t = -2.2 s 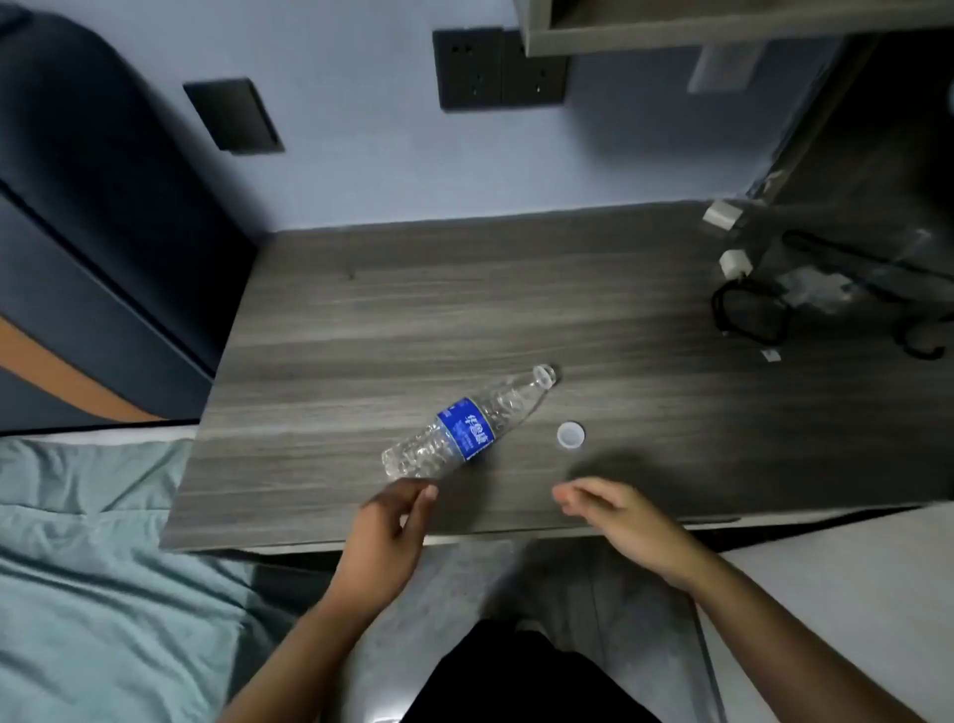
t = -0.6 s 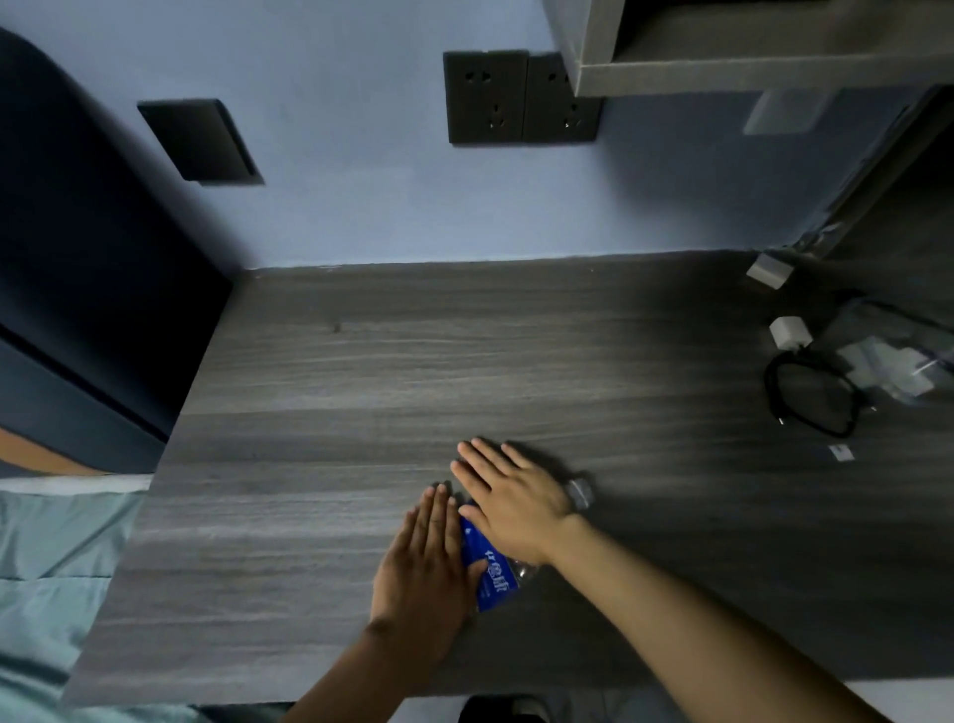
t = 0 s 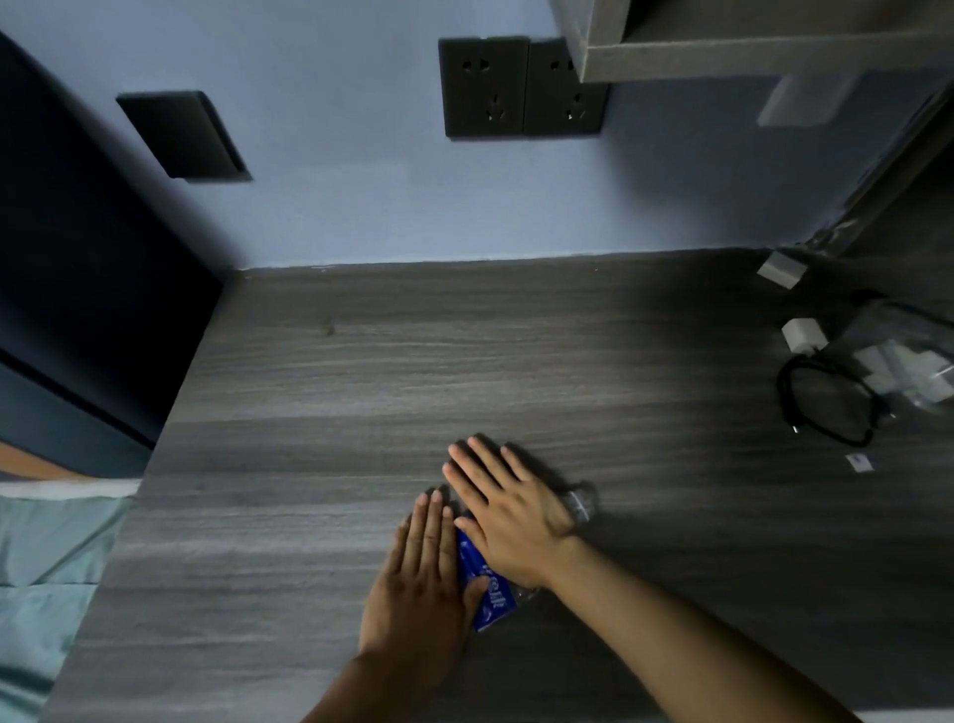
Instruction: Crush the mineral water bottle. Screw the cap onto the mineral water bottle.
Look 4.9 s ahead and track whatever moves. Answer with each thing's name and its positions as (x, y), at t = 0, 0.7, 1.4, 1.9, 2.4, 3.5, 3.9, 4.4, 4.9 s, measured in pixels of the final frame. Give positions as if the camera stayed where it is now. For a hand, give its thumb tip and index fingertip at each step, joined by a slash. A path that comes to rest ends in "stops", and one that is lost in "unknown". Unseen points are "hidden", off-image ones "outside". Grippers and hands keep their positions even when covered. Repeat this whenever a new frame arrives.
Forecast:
clear plastic water bottle with blue label: (483, 581) (482, 574) (480, 597) (461, 597) (464, 612) (453, 617) (457, 625) (461, 614) (460, 612)
white bottle cap: (605, 570) (605, 570) (605, 570) (603, 574) (591, 549) (594, 570) (600, 574) (598, 555) (598, 565)
left hand: (494, 573)/(454, 498) (493, 538)/(470, 489) (495, 540)/(484, 515) (492, 553)/(472, 546) (504, 565)/(475, 564) (498, 574)/(464, 569) (503, 580)/(468, 581) (505, 568)/(466, 559) (502, 569)/(470, 569)
right hand: (451, 511)/(442, 453) (463, 484)/(460, 440) (469, 492)/(460, 461) (575, 592)/(589, 545) (574, 566)/(572, 512) (596, 581)/(583, 532) (590, 550)/(586, 567) (591, 546)/(581, 553) (588, 541)/(590, 565)

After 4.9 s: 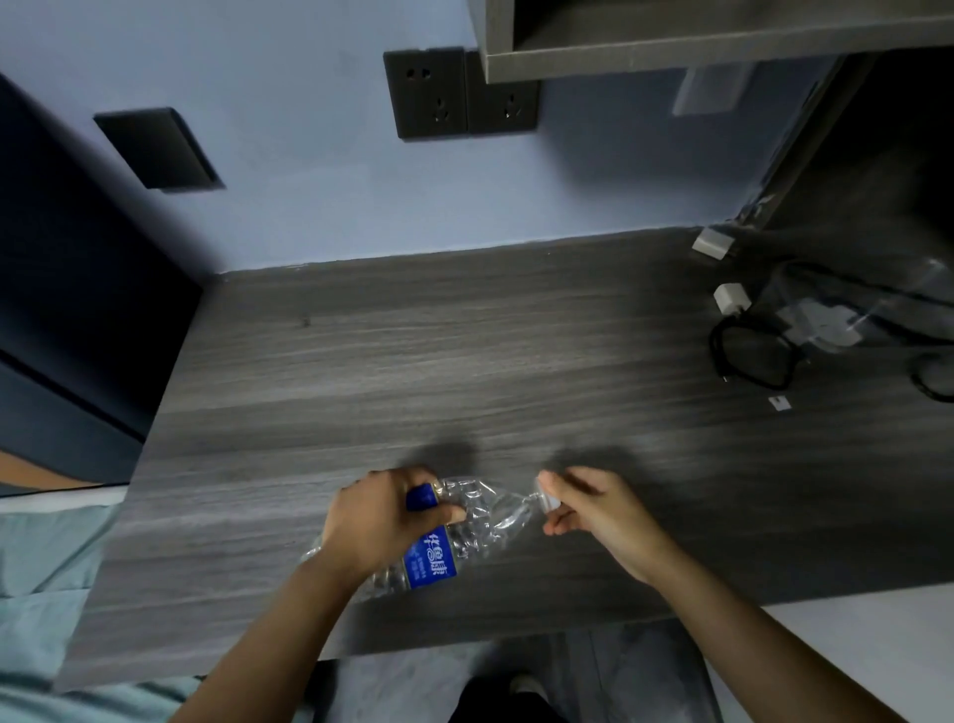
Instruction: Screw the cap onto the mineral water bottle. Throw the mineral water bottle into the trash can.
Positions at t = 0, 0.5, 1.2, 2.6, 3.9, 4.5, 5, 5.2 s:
clear plastic water bottle with blue label: (429, 543) (417, 554) (416, 550) (405, 553) (417, 558) (423, 657) outside outside
white bottle cap: (547, 495) (537, 492) (532, 496) (520, 493) (524, 486) (543, 578) (478, 707) outside
left hand: (465, 505)/(437, 509) (455, 515)/(430, 524) (450, 504)/(415, 510) (442, 512)/(419, 516) (448, 511)/(425, 522) (448, 602)/(407, 614) outside/(379, 708) outside
right hand: (538, 477)/(540, 494) (537, 508)/(525, 470) (522, 474)/(532, 502) (526, 498)/(516, 458) (517, 477)/(519, 494) (595, 588)/(573, 598) outside outside

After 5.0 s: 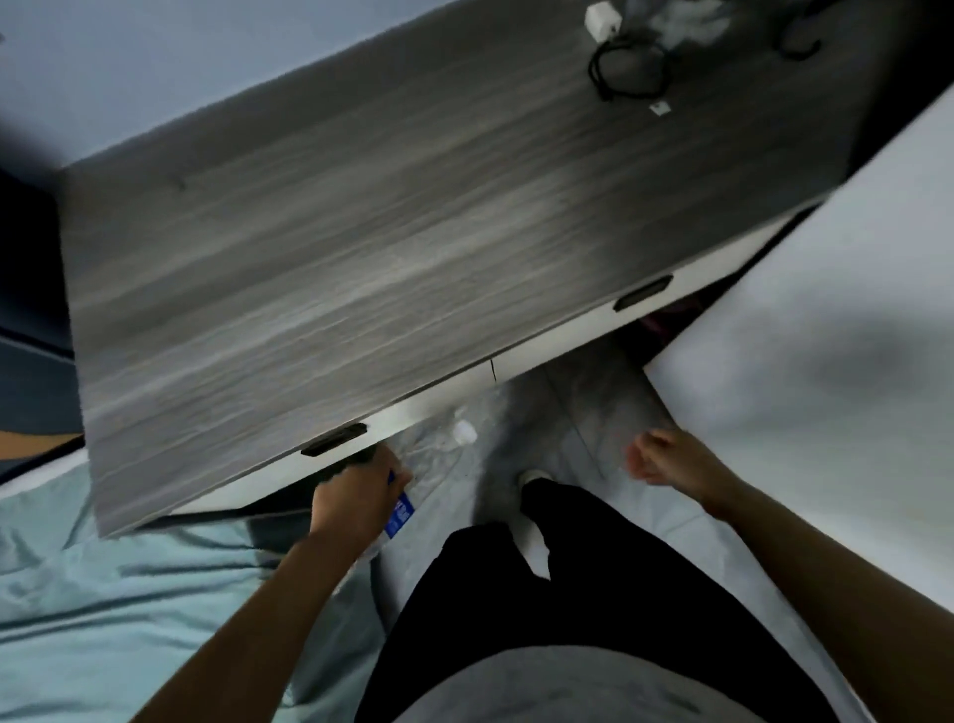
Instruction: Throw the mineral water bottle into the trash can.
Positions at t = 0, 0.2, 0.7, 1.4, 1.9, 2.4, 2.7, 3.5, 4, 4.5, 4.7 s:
clear plastic water bottle with blue label: (396, 511) (374, 545) (431, 572) (585, 553) (669, 638) outside outside outside outside hidden hidden
white bottle cap: (464, 432) (443, 471) (521, 544) (669, 605) outside outside outside outside outside hidden hidden
left hand: (406, 468)/(387, 465) (383, 513)/(372, 508) (459, 541)/(435, 547) (619, 554)/(601, 544) (703, 670)/(681, 628) outside outside outside outside unknown
right hand: (640, 441)/(626, 459) (671, 550)/(656, 559) outside outside outside outside outside outside outside unknown

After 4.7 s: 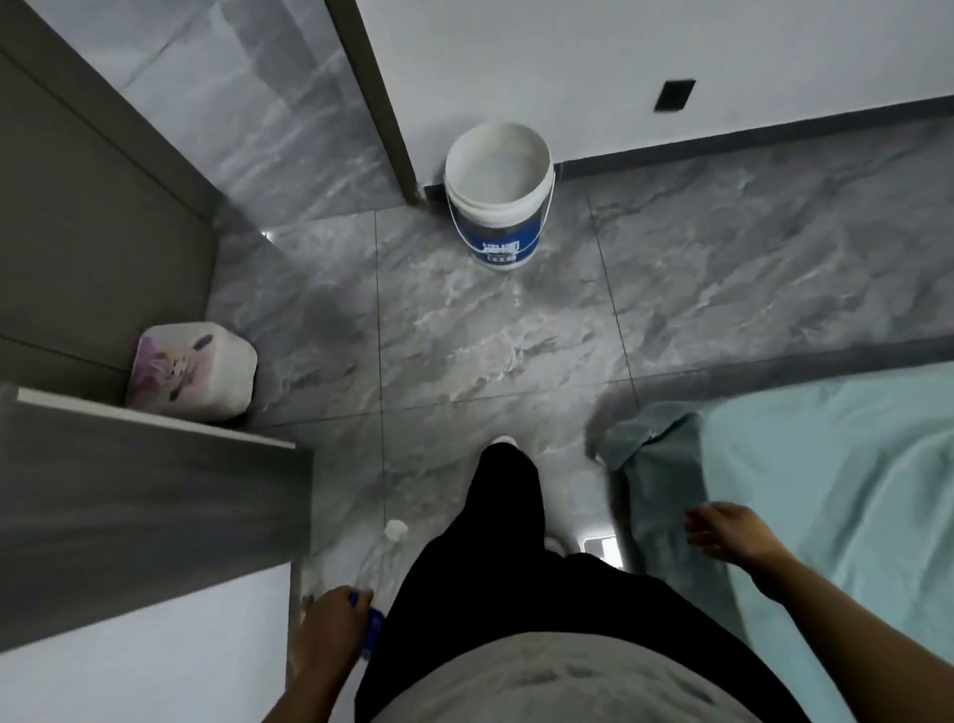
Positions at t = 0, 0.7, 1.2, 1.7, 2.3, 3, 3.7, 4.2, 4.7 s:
clear plastic water bottle with blue label: (370, 623) (415, 294) (402, 217) (424, 122) (475, 154) (501, 211) (504, 229) (502, 200) (502, 200)
white bottle cap: (395, 529) (448, 166) (424, 84) outside (490, 74) (518, 159) (520, 155) (522, 152) hidden
left hand: (364, 589)/(362, 626) (408, 290)/(406, 303) (396, 231)/(396, 236) (416, 132)/(418, 144) (468, 151)/(463, 166) (496, 207)/(498, 215) (502, 228)/(496, 230) (497, 209)/(499, 219) (488, 169)/(491, 181)
right hand: (703, 509)/(688, 520) (692, 314)/(681, 319) (649, 188)/(644, 206) (614, 141)/(608, 157) (553, 139)/(555, 151) (545, 143)/(545, 151) (546, 146)/(547, 151) (545, 145)/(547, 151) (549, 136)/(543, 147)

